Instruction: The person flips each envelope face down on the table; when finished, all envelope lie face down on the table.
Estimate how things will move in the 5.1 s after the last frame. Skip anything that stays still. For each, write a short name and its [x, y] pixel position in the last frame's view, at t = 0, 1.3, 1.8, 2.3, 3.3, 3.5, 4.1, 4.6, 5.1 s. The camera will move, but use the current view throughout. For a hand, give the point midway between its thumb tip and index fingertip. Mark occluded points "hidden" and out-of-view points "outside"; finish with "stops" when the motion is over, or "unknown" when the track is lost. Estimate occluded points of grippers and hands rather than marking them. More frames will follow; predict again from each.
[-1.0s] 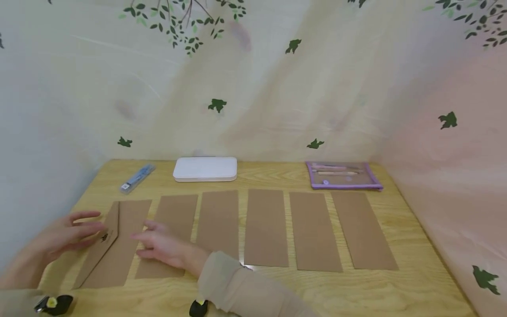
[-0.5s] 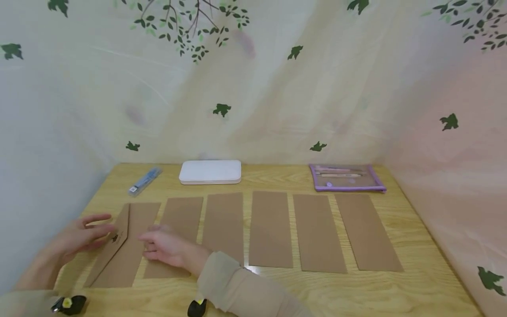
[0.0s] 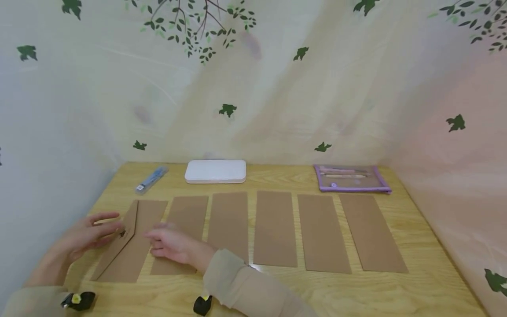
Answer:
brown kraft envelope: [132, 240] [132, 239] [131, 234] [131, 232] [144, 232] [144, 232] [143, 236] [141, 236] [139, 237]
left hand: [120, 220] [113, 217] [112, 215] [115, 213] [139, 216] [140, 219] [135, 216] [134, 211] [130, 209]
right hand: [149, 230] [150, 228] [151, 228] [147, 229] [141, 219] [144, 220] [148, 222] [151, 225] [153, 224]

